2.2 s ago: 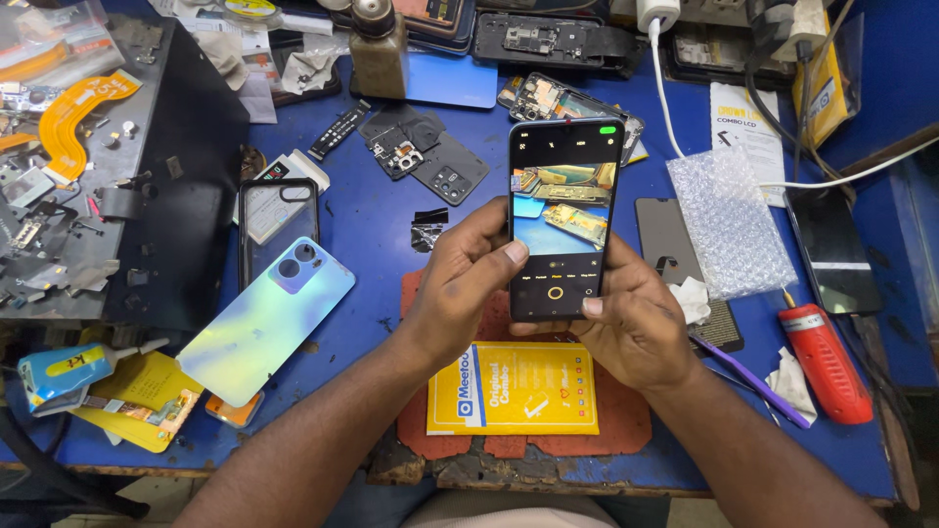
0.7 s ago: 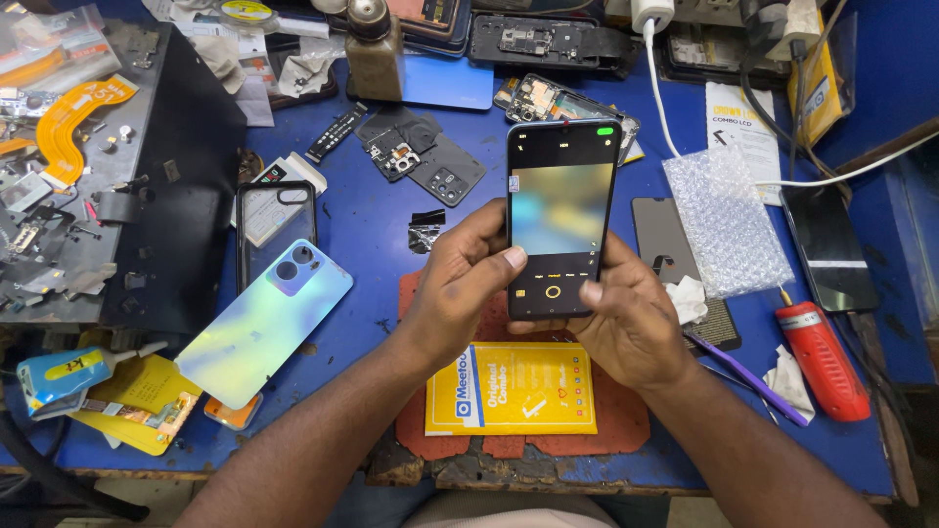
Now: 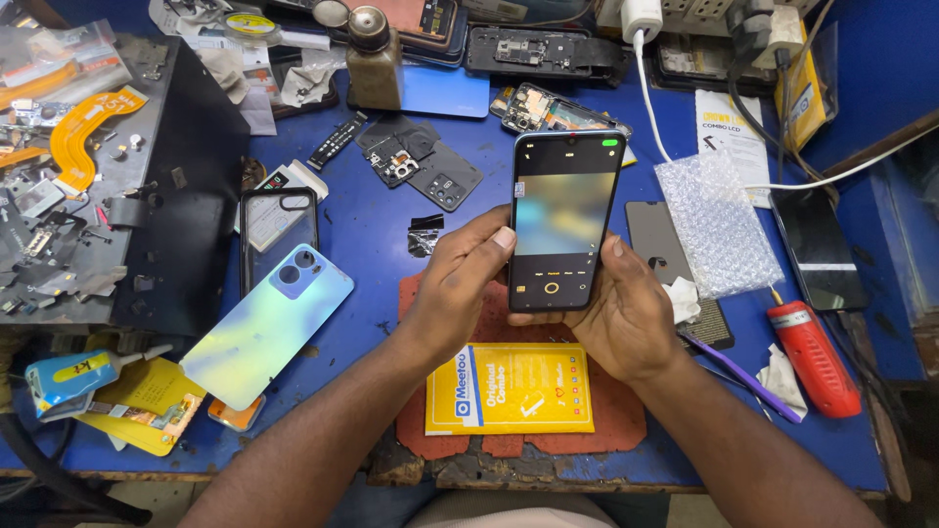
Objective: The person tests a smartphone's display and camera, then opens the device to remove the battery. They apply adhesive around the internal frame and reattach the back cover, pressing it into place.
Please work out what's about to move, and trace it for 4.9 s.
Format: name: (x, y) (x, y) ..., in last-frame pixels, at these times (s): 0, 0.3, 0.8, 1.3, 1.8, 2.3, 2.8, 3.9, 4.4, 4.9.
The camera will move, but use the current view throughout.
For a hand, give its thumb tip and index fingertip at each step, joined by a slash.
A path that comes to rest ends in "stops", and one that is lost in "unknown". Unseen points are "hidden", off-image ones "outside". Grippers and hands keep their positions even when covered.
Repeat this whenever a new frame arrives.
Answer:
smartphone with exposed battery: (562, 221) (561, 222) (569, 213) (661, 103) (696, 35) (701, 27) (712, 20) outside outside outside
left hand: (506, 235)/(544, 214) (506, 234)/(543, 209) (507, 231)/(537, 201) (499, 224)/(529, 190) (498, 224)/(531, 191) (505, 230)/(535, 191) (381, 174)/(466, 120) (550, 298)/(563, 281) (545, 291)/(558, 274) (543, 294)/(560, 276)
right hand: (619, 237)/(554, 236) (617, 237)/(553, 233) (622, 229)/(558, 219) (730, 137)/(636, 102) (777, 70)/(662, 38) (780, 68)/(667, 29) (796, 55)/(679, 18) outside outside outside

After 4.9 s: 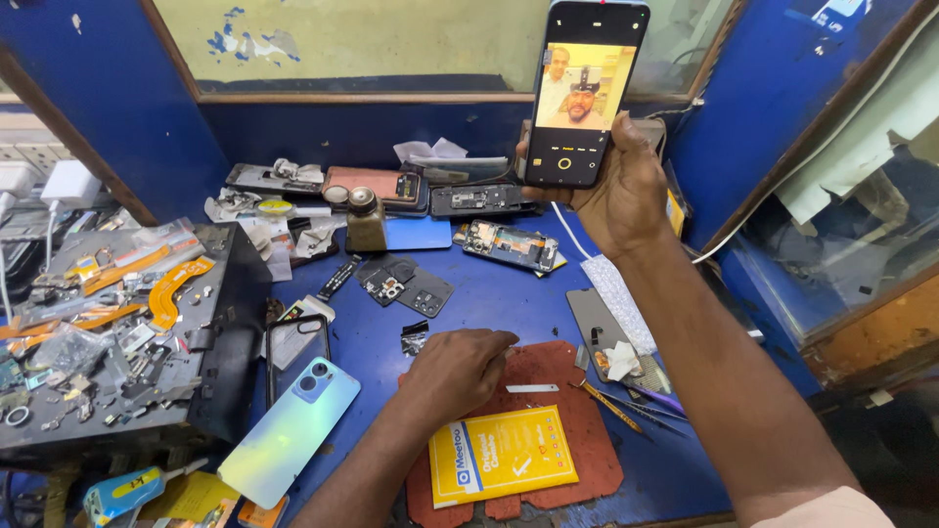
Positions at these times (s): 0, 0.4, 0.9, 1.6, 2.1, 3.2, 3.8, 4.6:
smartphone with exposed battery: (581, 95) (549, 210) (539, 344) (531, 360) (567, 280) (590, 191) stops
left hand: (501, 355)/(511, 341) (469, 305)/(476, 289) (432, 288)/(442, 271) (382, 393)/(396, 364) (411, 436)/(419, 409) (440, 456)/(444, 430) stops
right hand: (631, 108)/(557, 100) (600, 215)/(541, 209) (586, 350)/(532, 343) (576, 372)/(526, 354) (613, 298)/(559, 283) (602, 241)/(578, 191) (638, 219)/(577, 186) (620, 238)/(573, 189)

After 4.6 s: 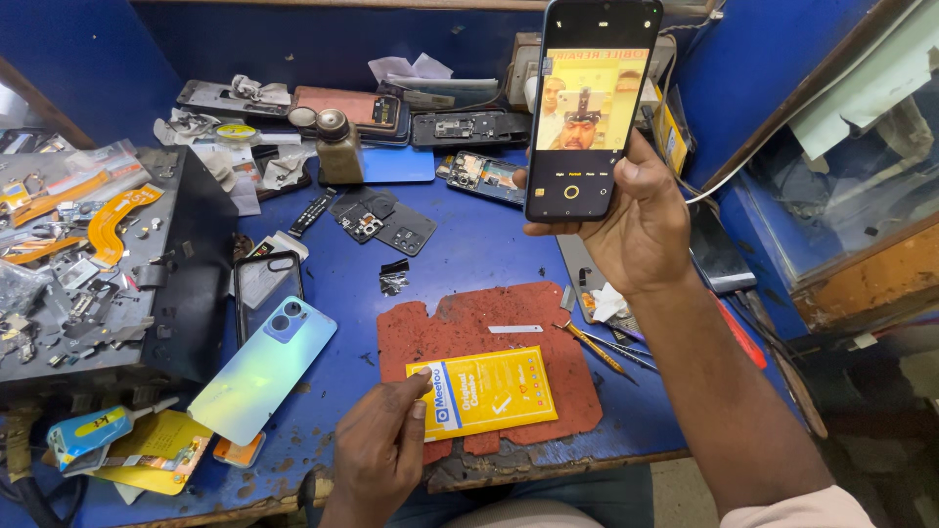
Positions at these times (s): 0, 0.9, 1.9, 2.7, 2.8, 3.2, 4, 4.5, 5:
smartphone with exposed battery: (588, 113) (591, 113) (595, 90) (588, 52) (587, 52) (589, 52) (586, 58) (575, 96) (522, 293)
left hand: (420, 399)/(424, 372) (422, 398)/(426, 374) (423, 402)/(425, 377) (418, 403)/(422, 377) (419, 404)/(423, 378) (419, 403)/(423, 377) (418, 407)/(423, 379) (419, 408)/(423, 382) (390, 428)/(409, 400)
right hand: (620, 164)/(569, 107) (649, 129)/(568, 112) (648, 105)/(574, 87) (647, 65)/(572, 55) (645, 63)/(570, 57) (645, 65)/(574, 55) (641, 70)/(568, 63) (628, 107)/(553, 100) (581, 314)/(510, 298)

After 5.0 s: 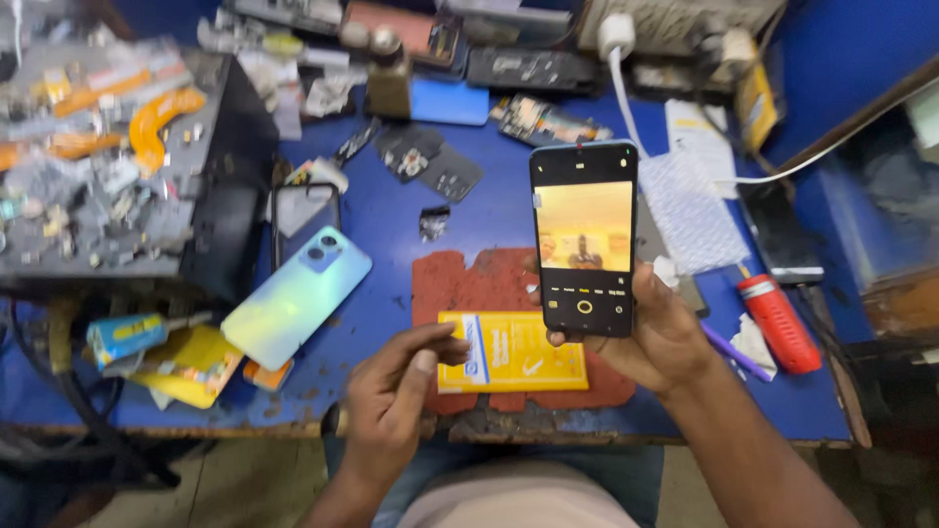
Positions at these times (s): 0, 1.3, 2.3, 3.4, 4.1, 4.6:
smartphone with exposed battery: (585, 239) (499, 353) (505, 345) (506, 342) (497, 340) (492, 340)
thin metal cutter blade: (557, 281) (557, 281) (543, 288) (538, 290) (530, 296) (516, 302)
left hand: (430, 354)/(450, 330) (409, 407)/(409, 380) (518, 389)/(520, 345) (504, 424)/(457, 346) (502, 419)/(446, 347) (497, 418)/(442, 346)
right hand: (651, 270)/(569, 242) (515, 399)/(509, 328) (558, 297)/(565, 288) (552, 300)/(552, 283) (535, 297)/(537, 288) (520, 308)/(524, 303)

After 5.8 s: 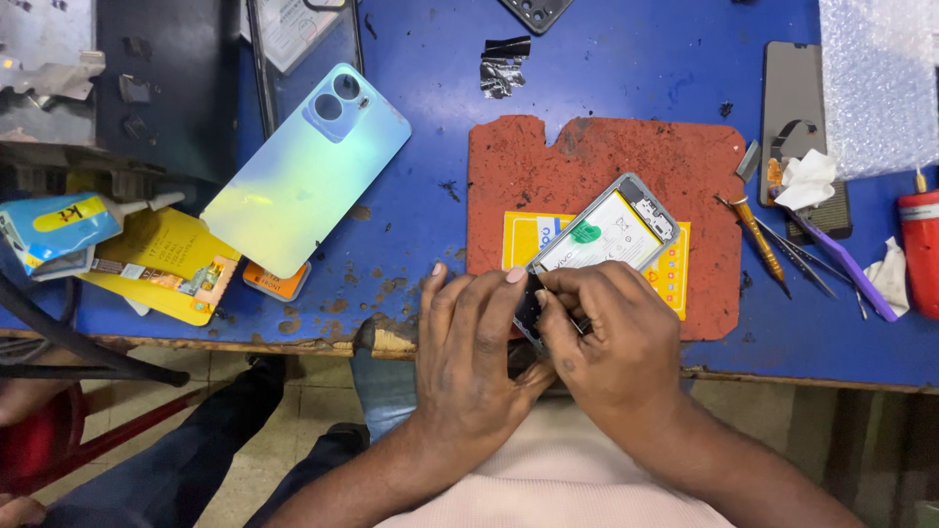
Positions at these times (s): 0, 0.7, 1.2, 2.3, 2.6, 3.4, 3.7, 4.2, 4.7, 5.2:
smartphone with exposed battery: (594, 252) (592, 254) (595, 257) (592, 276) (589, 278) (576, 273) (572, 280) stops
thin metal cutter blade: (538, 283) hidden hidden hidden hidden hidden hidden (607, 194) (580, 206) (559, 265)
left hand: (557, 354)/(515, 275) (528, 338)/(509, 272) (543, 348)/(509, 269) (526, 334)/(515, 217) (533, 337)/(519, 222) (502, 272)/(475, 164) (521, 252)/(505, 177) (555, 393)/(554, 300) (548, 379)/(554, 301) (556, 378)/(533, 284)
right hand: (547, 299)/(555, 282) (518, 330)/(525, 314) (532, 331)/(522, 309) (552, 340)/(538, 313) (557, 349)/(532, 325) (660, 280)/(663, 265) (671, 272)/(675, 260) (621, 205)/(621, 191) (594, 221)/(595, 209) (572, 276)/(576, 260)

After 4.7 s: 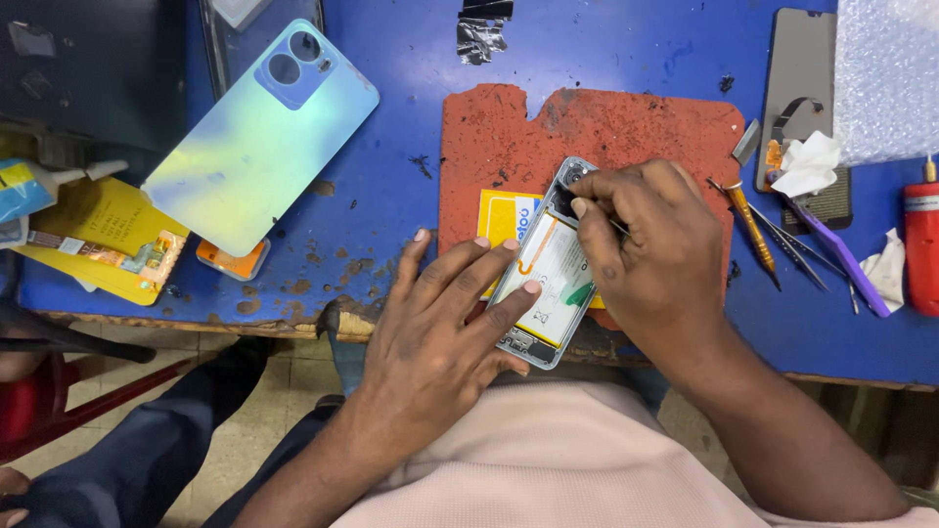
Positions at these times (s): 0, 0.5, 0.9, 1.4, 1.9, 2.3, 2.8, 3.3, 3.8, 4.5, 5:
smartphone with exposed battery: (553, 264) (556, 269) (554, 268) (553, 264) (552, 264) (554, 264) (570, 310) (569, 298) (576, 293) (581, 304) (593, 251)
thin metal cutter blade: (568, 188) (540, 251) (516, 279) (492, 335) (483, 347) (580, 283) (534, 261) (519, 252) (509, 316) (612, 301) (764, 313)
left hand: (523, 370)/(533, 290) (531, 371)/(510, 272) (527, 372)/(494, 254) (514, 368)/(514, 271) (504, 370)/(510, 274) (543, 389)/(487, 262) (527, 369)/(508, 226) (515, 351)/(492, 214) (515, 348)/(489, 217) (519, 350)/(496, 226) (528, 326)/(504, 215)
right hand: (582, 205)/(584, 192) (555, 264)/(559, 247) (534, 303)/(537, 285) (513, 347)/(511, 331) (505, 366)/(496, 342) (602, 286)/(606, 279) (562, 276)/(559, 264) (541, 270)/(541, 256) (536, 325)/(522, 309) (640, 301)/(645, 292) (786, 338)/(794, 333)

